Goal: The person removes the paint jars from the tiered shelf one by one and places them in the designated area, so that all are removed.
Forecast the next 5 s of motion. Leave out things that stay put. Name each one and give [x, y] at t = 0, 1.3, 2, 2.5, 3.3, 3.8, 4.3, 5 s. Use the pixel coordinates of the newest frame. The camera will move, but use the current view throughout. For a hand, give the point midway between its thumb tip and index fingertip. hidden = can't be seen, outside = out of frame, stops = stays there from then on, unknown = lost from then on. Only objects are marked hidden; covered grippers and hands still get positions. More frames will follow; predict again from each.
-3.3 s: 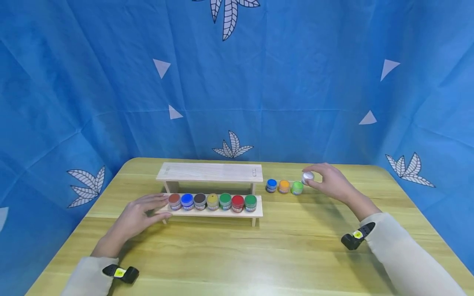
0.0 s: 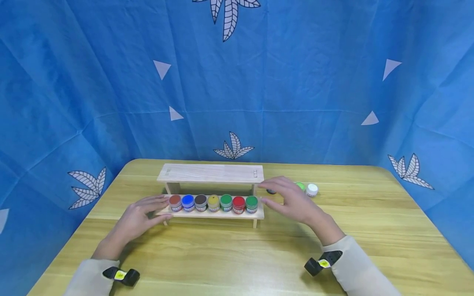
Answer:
dark green paint jar: [252, 204] [252, 205] [261, 201] [275, 192] [302, 181] [323, 183] [326, 188] [325, 192]
right hand: [261, 194] [250, 204] [258, 200] [272, 191] [299, 178] [319, 180] [324, 184] [322, 188]

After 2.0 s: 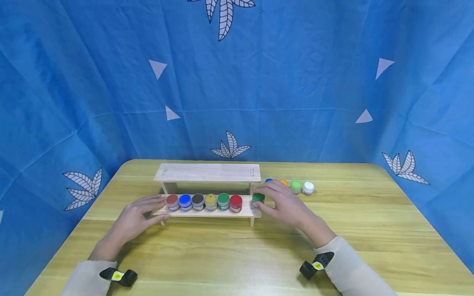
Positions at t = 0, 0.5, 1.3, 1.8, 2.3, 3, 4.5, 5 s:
dark green paint jar: [258, 200] [271, 190] [298, 179] [319, 181] [322, 186] [321, 190] stops
right hand: [255, 198] [269, 189] [296, 177] [315, 178] [320, 182] [318, 186] [274, 193] [256, 197]

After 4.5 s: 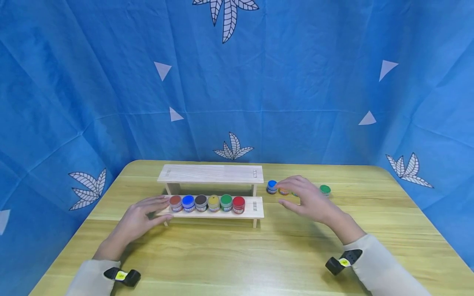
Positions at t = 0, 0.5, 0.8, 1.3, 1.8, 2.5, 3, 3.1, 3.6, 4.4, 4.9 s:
red paint jar: [238, 205] [238, 205] [238, 205] [238, 205] [239, 207] [255, 206] [270, 200] [272, 199] [276, 202] [275, 208] [275, 206]
right hand: [277, 194] [258, 199] [247, 201] [236, 204] [236, 207] [252, 206] [266, 200] [268, 199] [272, 201] stops

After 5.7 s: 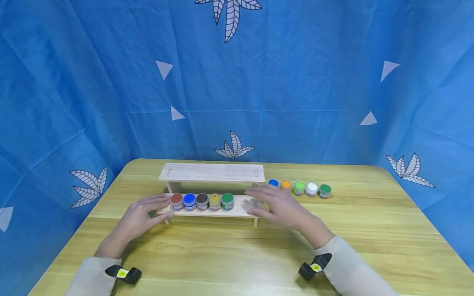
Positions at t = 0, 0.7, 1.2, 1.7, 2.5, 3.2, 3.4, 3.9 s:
dark green paint jar: [227, 201] [227, 201] [228, 204] [237, 206] [266, 200] [290, 199] [291, 202] [291, 208]
right hand: [249, 202] [227, 201] [225, 202] [235, 204] [263, 199] [284, 196] [286, 198] [287, 204]

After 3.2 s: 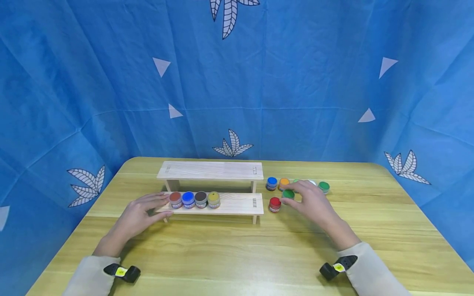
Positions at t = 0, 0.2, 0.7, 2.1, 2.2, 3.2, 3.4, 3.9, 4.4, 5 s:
dark green paint jar: [288, 197] [290, 200] [290, 206] stops
yellow paint jar: [213, 200] [213, 200] [213, 200] [213, 200] [213, 200] [213, 200] [213, 200] [214, 200] [216, 202] [234, 203]
right hand: [283, 193] [285, 196] [285, 202] [277, 197] [274, 197] [227, 196] [221, 197] [213, 199] [214, 201] [232, 202]

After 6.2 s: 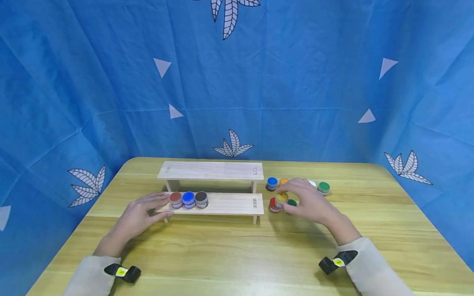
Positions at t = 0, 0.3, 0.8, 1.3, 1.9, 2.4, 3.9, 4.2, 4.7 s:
yellow paint jar: [281, 200] [293, 199] [305, 202] [307, 206] stops
right hand: [278, 198] [289, 197] [302, 198] [304, 203] [304, 205] [301, 201] [226, 196] [214, 196] [201, 199]

